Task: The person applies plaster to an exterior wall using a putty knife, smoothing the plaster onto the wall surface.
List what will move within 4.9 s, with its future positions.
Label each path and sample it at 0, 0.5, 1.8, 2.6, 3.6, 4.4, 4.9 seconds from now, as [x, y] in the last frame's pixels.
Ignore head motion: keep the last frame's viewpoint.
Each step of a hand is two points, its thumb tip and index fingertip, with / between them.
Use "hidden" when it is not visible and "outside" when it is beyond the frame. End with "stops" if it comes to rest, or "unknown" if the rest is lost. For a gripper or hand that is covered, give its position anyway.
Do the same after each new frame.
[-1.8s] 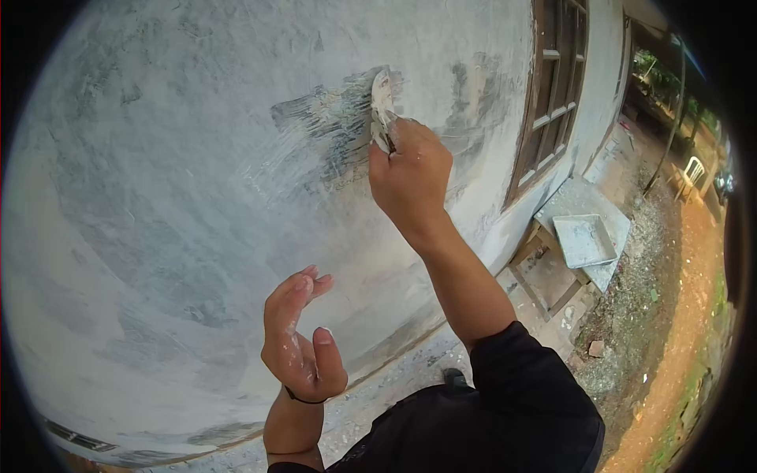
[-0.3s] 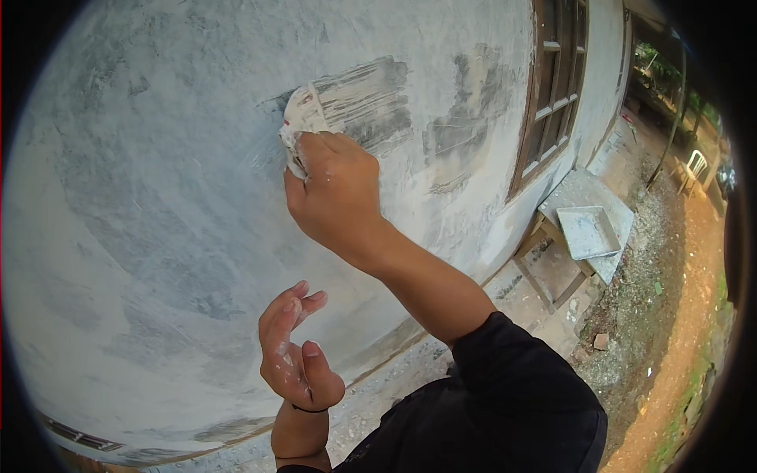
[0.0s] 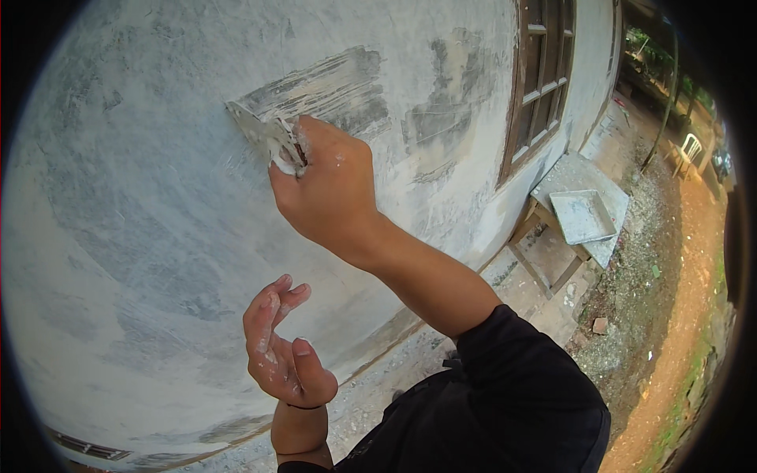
plaster-covered red putty knife: [267, 132] [328, 114] [293, 132] [393, 88] [405, 103] [201, 180] [335, 121]
left hand: [301, 340]/[266, 288] [400, 252]/[375, 203] [285, 347]/[260, 305] [313, 343]/[293, 293] [366, 303]/[346, 248] [253, 397]/[212, 354] [329, 339]/[317, 284]
right hand: [275, 164]/[284, 144] [354, 119]/[372, 107] [321, 143]/[327, 139] [392, 116]/[400, 113] [428, 102]/[426, 95] [204, 224]/[202, 216] [365, 121]/[369, 113]

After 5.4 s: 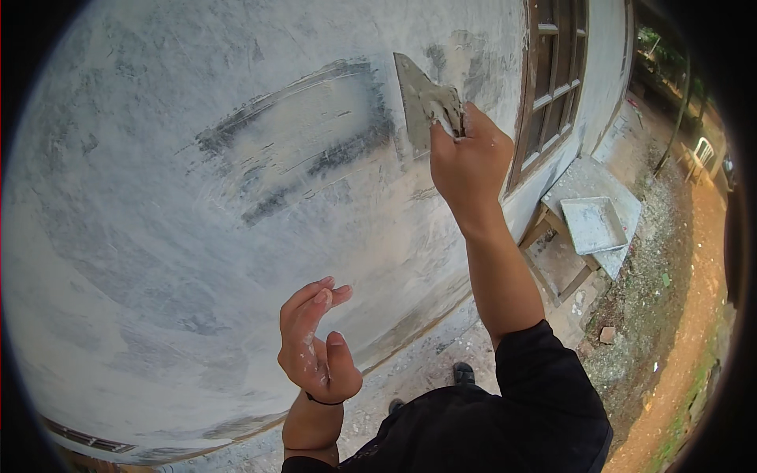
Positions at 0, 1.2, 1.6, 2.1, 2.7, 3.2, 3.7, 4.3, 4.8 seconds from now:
plaster-covered red putty knife: [426, 103] [427, 101] [384, 84] [202, 192] [468, 76] [380, 80] [386, 92] [495, 56] [278, 142]
left hand: [333, 332]/[321, 289] [320, 347]/[307, 305] [298, 364]/[280, 326] [293, 371]/[272, 332] [423, 293]/[419, 246] [363, 334]/[348, 292] [368, 338]/[355, 294] [448, 288]/[438, 240] [328, 404]/[298, 366]
right hand: [434, 123]/[438, 113] [459, 97]/[461, 89] [369, 119]/[380, 120] [225, 218]/[235, 211] [490, 76]/[491, 68] [364, 121]/[375, 118] [415, 95]/[406, 83] [500, 71]/[508, 69] [298, 173]/[308, 170]

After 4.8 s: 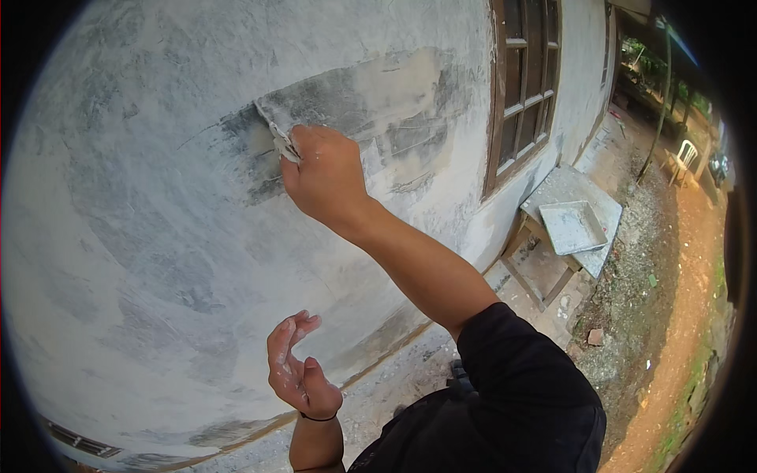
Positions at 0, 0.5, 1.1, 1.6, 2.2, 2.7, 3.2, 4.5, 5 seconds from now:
plaster-covered red putty knife: [277, 132] [335, 185] [371, 163] [282, 247] [391, 168] [340, 179] [289, 218] [285, 216] [432, 156]
left hand: [310, 362]/[283, 318] [299, 371]/[282, 331] [307, 370]/[291, 329] [300, 386]/[279, 344] [361, 329]/[351, 284] [317, 366]/[300, 322] [313, 356]/[297, 311] [302, 376]/[282, 336] [373, 327]/[367, 282]
right hand: [291, 158]/[299, 155] [359, 187]/[365, 176] [363, 190]/[370, 191] [302, 258]/[303, 250] [410, 170]/[410, 164] [330, 211]/[335, 207] [311, 227]/[313, 216] [311, 219]/[310, 212] [448, 160]/[442, 151]

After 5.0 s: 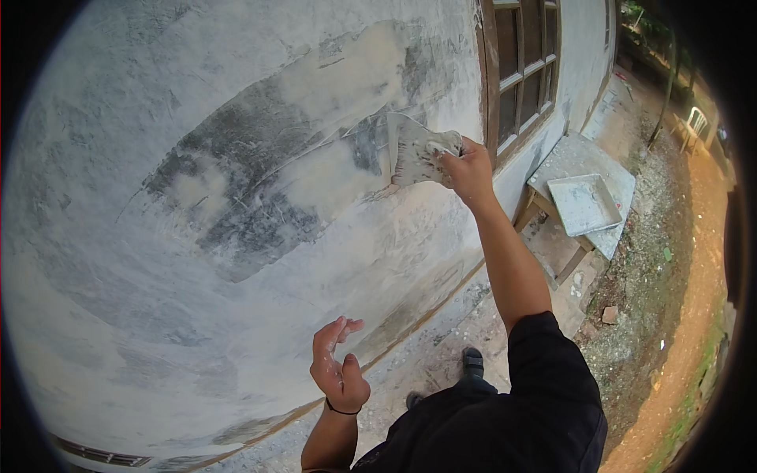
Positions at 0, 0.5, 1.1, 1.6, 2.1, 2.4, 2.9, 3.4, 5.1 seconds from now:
plaster-covered red putty knife: [418, 151] [248, 236] [282, 262] [408, 193] [261, 308] [302, 368] [401, 380] [533, 309] [597, 208]
left hand: [351, 361]/[340, 318] [291, 424]/[268, 393] [287, 426]/[270, 395] [318, 393]/[307, 357] [283, 437]/[263, 411] [278, 409]/[271, 390] [367, 398]/[374, 390] [502, 325]/[505, 321] [597, 180]/[594, 185]
right hand: [436, 156]/[430, 144] [247, 270]/[248, 267] [307, 260]/[305, 250] [414, 209]/[419, 204] [271, 327]/[274, 325] [312, 363]/[312, 356] [423, 372]/[418, 367] [555, 309]/[545, 308] [602, 216]/[600, 216]

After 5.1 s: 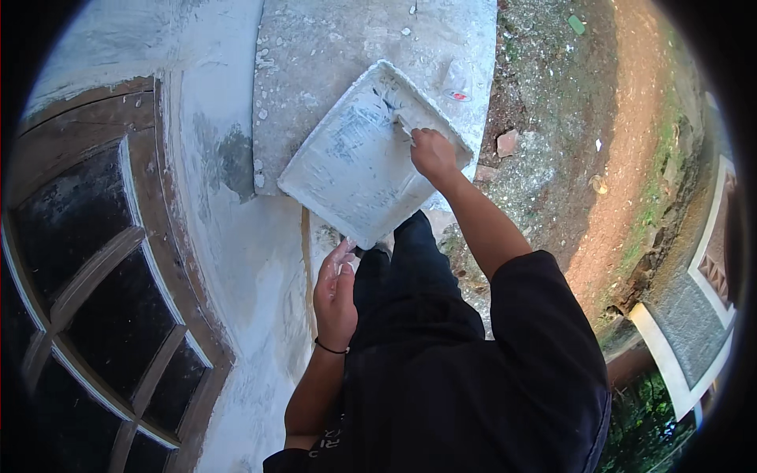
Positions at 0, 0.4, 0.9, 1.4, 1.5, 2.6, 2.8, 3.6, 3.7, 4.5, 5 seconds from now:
plaster-covered red putty knife: [403, 127] [398, 139] [413, 147] [369, 215] [348, 263] [295, 468] [289, 464] outside outside outside outside
left hand: [344, 265]/[347, 241] [343, 259]/[347, 236] [349, 264]/[355, 244] [330, 312]/[335, 293] [317, 341]/[320, 322] outside outside outside outside outside outside
right hand: [419, 145]/[417, 140] [403, 158]/[402, 156] [424, 146]/[425, 146] [395, 205]/[376, 196] [369, 248]/[350, 240] [292, 471]/[283, 467] [286, 466]/[278, 462] outside outside outside outside

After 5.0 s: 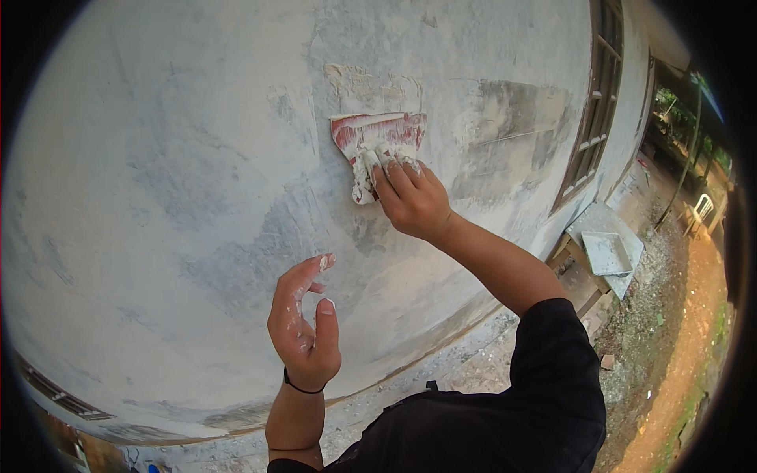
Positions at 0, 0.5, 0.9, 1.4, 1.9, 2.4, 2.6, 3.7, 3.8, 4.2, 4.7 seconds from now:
plaster-covered red putty knife: [376, 142] [378, 176] [369, 110] [363, 114] [373, 199] [374, 77] [376, 62] [366, 75] [358, 50] [357, 77] [379, 236]
left hand: [326, 300]/[318, 261] [344, 298]/[339, 258] [334, 310]/[341, 273] [344, 312]/[353, 278] [352, 285]/[357, 241] [336, 308]/[355, 254] [329, 315]/[345, 258] [331, 312]/[340, 273] [327, 307]/[335, 269] [331, 296]/[339, 256] [352, 299]/[359, 260]
right hand: [385, 189]/[380, 168] [405, 173]/[393, 168] [395, 87]/[380, 75] [385, 154]/[378, 143] [406, 210]/[396, 198] [407, 62]/[393, 51] [411, 83]/[397, 72] [382, 48]/[370, 40] [379, 24]/[370, 18] [378, 117]/[369, 103] [404, 252]/[395, 239]

